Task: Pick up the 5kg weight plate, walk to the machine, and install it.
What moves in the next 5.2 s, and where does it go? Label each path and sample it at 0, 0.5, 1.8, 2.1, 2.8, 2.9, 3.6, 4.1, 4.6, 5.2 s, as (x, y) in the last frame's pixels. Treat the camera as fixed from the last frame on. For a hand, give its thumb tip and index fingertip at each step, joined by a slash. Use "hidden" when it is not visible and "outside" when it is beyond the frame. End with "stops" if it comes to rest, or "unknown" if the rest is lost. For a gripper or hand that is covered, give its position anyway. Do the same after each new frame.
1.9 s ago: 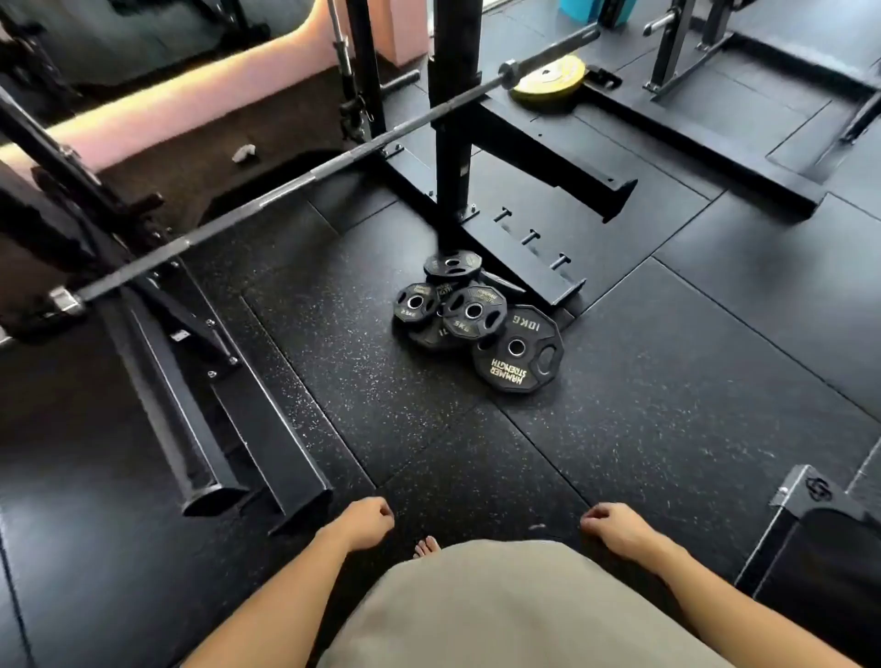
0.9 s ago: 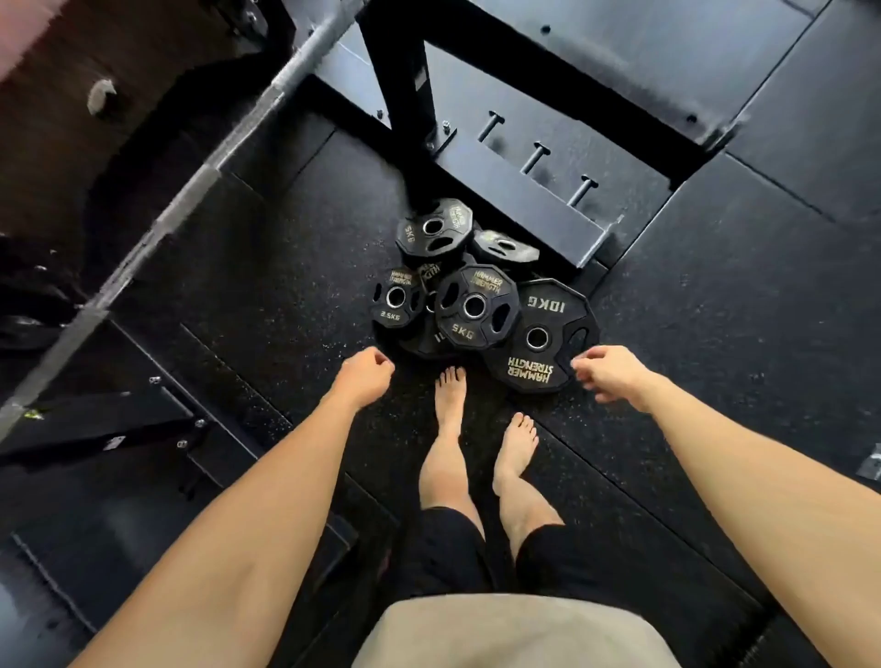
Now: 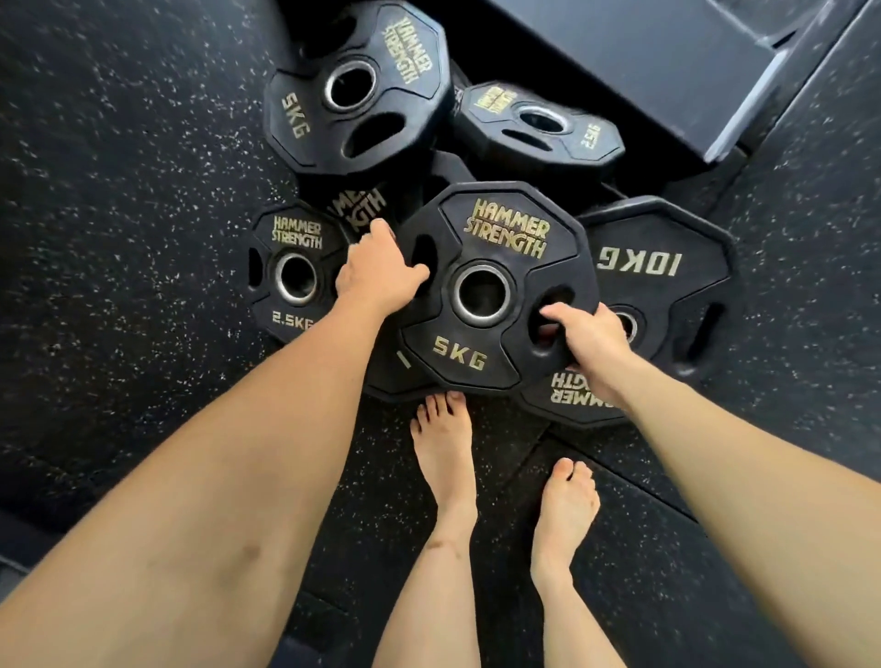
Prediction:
black 5kg weight plate: (483, 291) (489, 317) hidden hidden hidden hidden hidden hidden hidden hidden
left hand: (423, 264)/(389, 238) (414, 290)/(390, 274) unknown
right hand: (537, 303)/(559, 305) (555, 339)/(571, 327) unknown

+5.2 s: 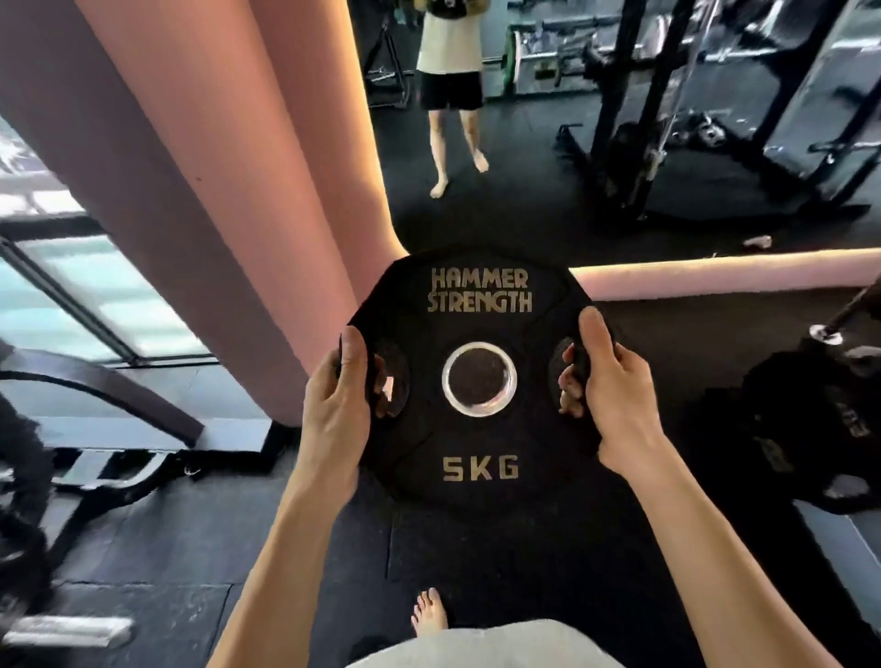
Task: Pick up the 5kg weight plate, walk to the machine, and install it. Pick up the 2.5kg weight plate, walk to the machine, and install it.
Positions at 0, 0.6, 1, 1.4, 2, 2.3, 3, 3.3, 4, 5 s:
black 5kg weight plate: (479, 379) (620, 188) (789, 88) outside outside outside outside outside outside outside
left hand: (355, 317)/(381, 355) (565, 142)/(574, 178) (755, 41)/(746, 95) outside outside outside outside outside outside outside
right hand: (585, 302)/(566, 356) (747, 177)/(706, 230) outside outside outside outside outside outside outside outside

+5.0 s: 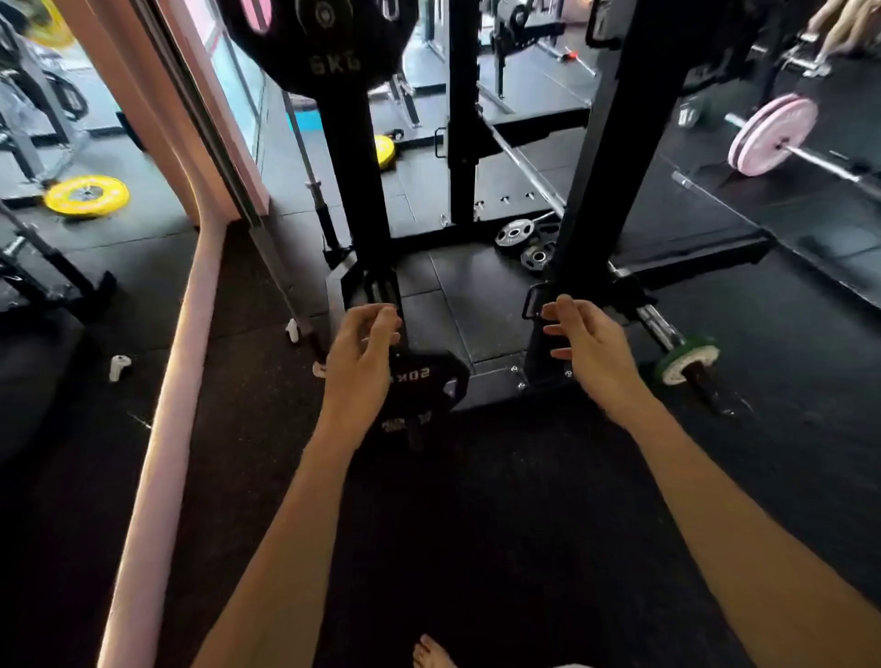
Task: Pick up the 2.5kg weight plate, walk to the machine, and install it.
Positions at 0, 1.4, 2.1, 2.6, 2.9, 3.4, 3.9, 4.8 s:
left hand: (395, 317)/(405, 319) outside outside outside (878, 245)/outside (803, 204)/(802, 211) (706, 170)/(705, 178) (582, 196)/(584, 197)
right hand: (567, 304)/(547, 319) outside outside outside outside (847, 175)/(849, 179) (733, 141)/(736, 146) (593, 177)/(597, 181)

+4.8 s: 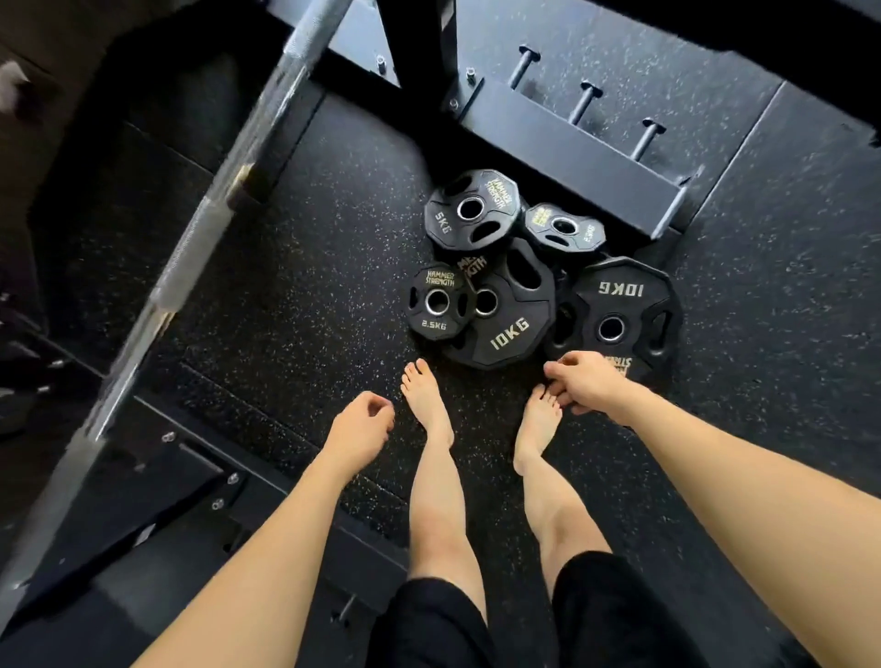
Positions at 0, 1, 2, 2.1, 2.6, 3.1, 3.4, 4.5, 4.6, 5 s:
small black 2.5kg weight plate: (438, 300) (440, 301) (512, 275) (517, 290) hidden hidden hidden hidden hidden hidden
left hand: (389, 400)/(395, 403) (414, 304)/(409, 301) (385, 260)/(387, 250) (324, 271)/(323, 248) unknown
right hand: (540, 359)/(541, 372) (469, 302)/(480, 307) (659, 246)/(631, 266) (787, 220)/(700, 277) unknown

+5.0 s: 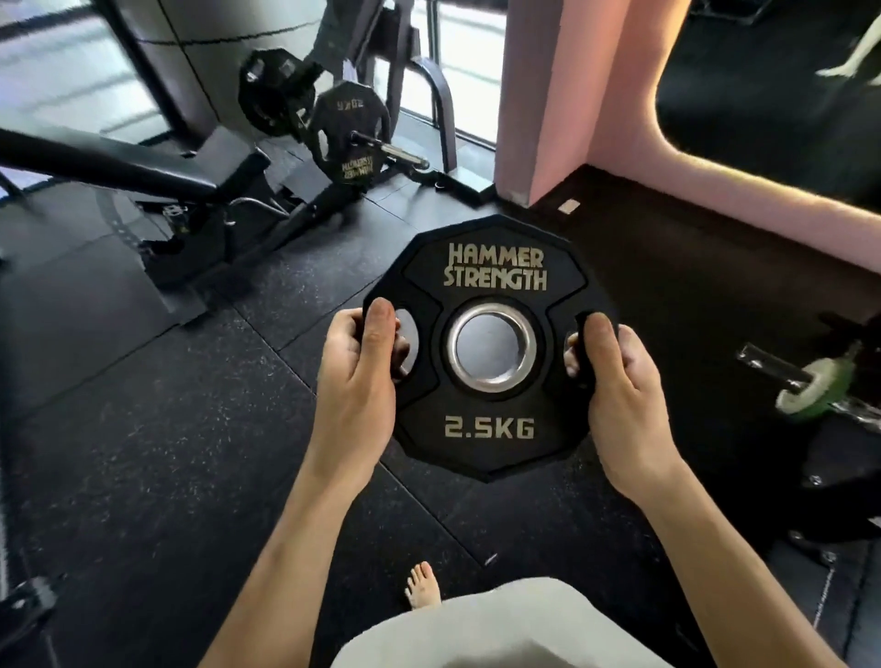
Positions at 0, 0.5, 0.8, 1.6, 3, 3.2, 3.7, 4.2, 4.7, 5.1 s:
small black 2.5kg weight plate: (491, 347) (521, 127) (545, 71) outside outside outside outside outside outside outside
left hand: (383, 287)/(400, 316) (462, 80)/(468, 103) (500, 23)/(502, 48) outside outside outside outside outside outside outside
right hand: (590, 303)/(568, 347) (583, 111)/(566, 136) (599, 46)/(583, 71) outside outside outside outside outside unknown

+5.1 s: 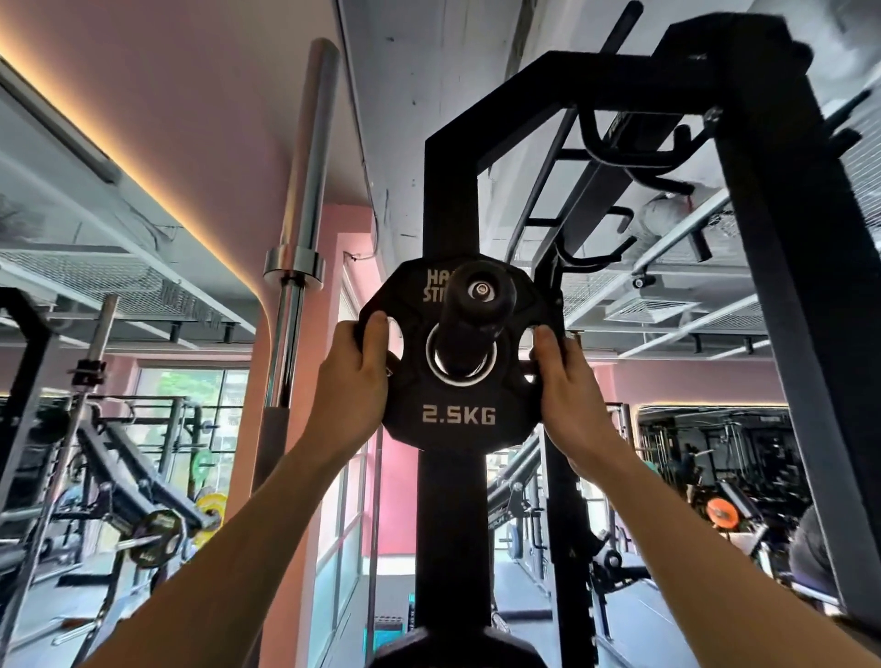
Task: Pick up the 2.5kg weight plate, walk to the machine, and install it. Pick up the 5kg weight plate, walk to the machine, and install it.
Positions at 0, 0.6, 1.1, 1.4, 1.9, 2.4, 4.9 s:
small black 2.5kg weight plate: (461, 353) (456, 366) (455, 374) (455, 374) hidden hidden hidden
left hand: (377, 309)/(388, 331) (387, 328)/(390, 347) (389, 375)/(383, 359) (381, 501)/(396, 491) unknown
right hand: (541, 323)/(522, 335) (525, 344)/(512, 355) (547, 350)/(539, 354) (629, 496)/(619, 503) unknown

